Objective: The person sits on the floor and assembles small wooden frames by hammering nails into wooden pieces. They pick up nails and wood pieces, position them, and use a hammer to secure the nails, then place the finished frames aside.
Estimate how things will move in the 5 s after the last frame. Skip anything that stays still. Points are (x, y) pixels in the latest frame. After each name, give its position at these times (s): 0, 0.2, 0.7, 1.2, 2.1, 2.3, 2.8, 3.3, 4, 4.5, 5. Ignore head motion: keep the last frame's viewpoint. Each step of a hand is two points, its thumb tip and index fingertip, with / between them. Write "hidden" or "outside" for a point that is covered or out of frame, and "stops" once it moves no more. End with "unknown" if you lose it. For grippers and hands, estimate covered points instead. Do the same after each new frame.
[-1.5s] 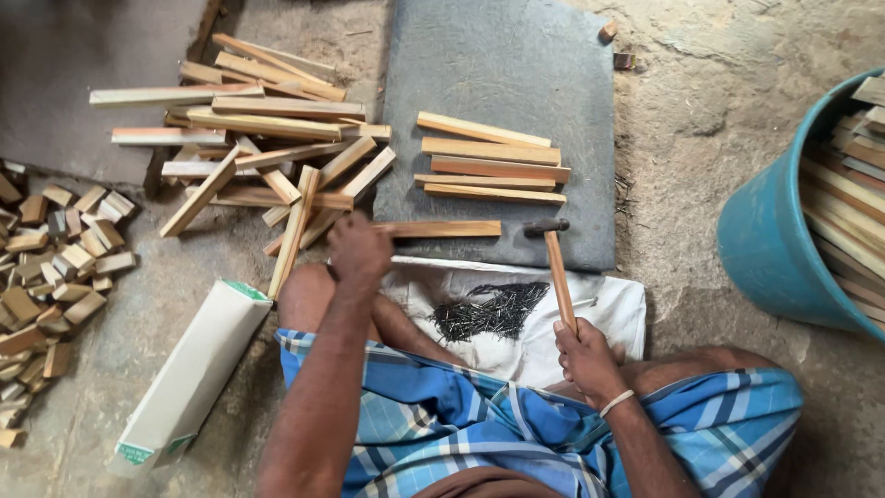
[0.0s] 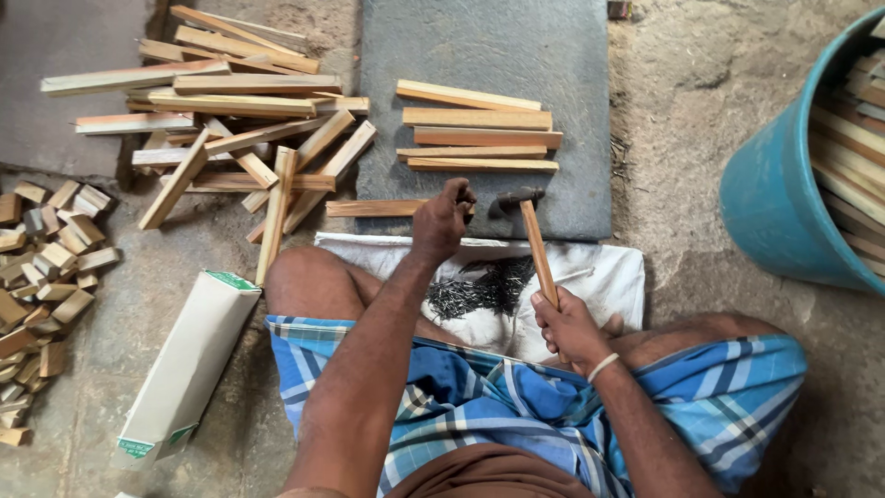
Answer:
hammer with wooden handle: (534, 241) (532, 228) (537, 223) (554, 223) (591, 224) (587, 227) (519, 247) (532, 237) (529, 231) (534, 227) (524, 233)
brown wooden strip: (397, 209) (397, 207) (397, 205) (396, 208) (259, 66) stops
orange-grained wooden strip: (483, 165) (483, 165) (483, 165) (483, 165) (477, 190) (442, 204) (397, 218) (397, 218) (389, 212) stops
left hand: (468, 199)/(468, 185) (465, 202)/(466, 188) (460, 201)/(464, 182) (450, 215)/(463, 192) (461, 194)/(472, 180) (431, 216)/(440, 206) (503, 298)/(506, 294) (460, 226)/(464, 214) (466, 214)/(464, 195) (463, 223)/(459, 197) (457, 218)/(462, 196)
right hand: (533, 297)/(537, 310) (538, 294)/(545, 300) (550, 298)/(563, 289) (559, 289)/(566, 289) (576, 278)/(572, 290) (577, 278)/(573, 292) (536, 304)/(535, 314) (538, 297)/(540, 307) (538, 289)/(543, 295) (550, 299)/(562, 288) (537, 302)/(550, 303)

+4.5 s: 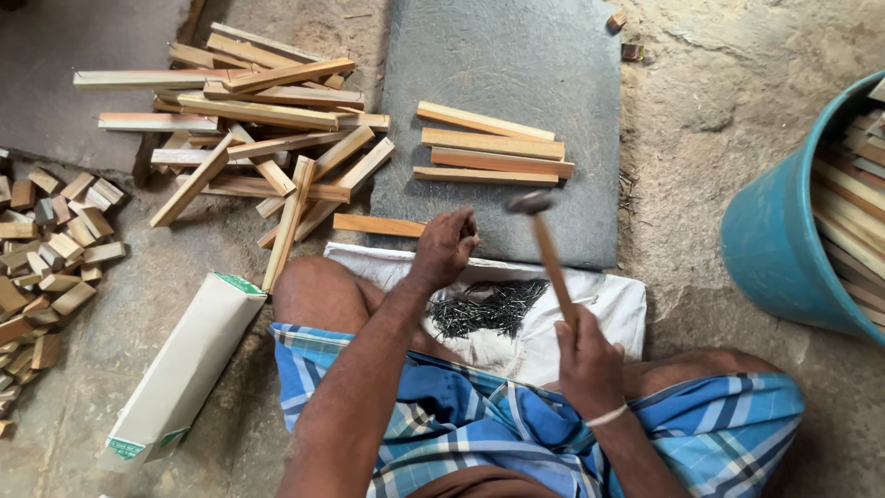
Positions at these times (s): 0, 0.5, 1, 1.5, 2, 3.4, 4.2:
hammer with wooden handle: (546, 252) (534, 256) (565, 264) (525, 277) (538, 269) (603, 288) (590, 255)
orange-grained wooden strip: (402, 228) (403, 231) (432, 232) (409, 242) (409, 242) (406, 234) (270, 85)
left hand: (473, 242)/(472, 217) (469, 237)/(475, 216) (386, 210)/(358, 207) (495, 330)/(500, 324) (496, 313)/(496, 296) (475, 242)/(470, 206) (447, 178)/(452, 150)
right hand: (559, 324)/(571, 313) (544, 325)/(556, 327) (559, 321)/(558, 336) (537, 333)/(541, 348) (532, 325)/(536, 336) (567, 328)/(575, 311) (573, 308)/(570, 322)

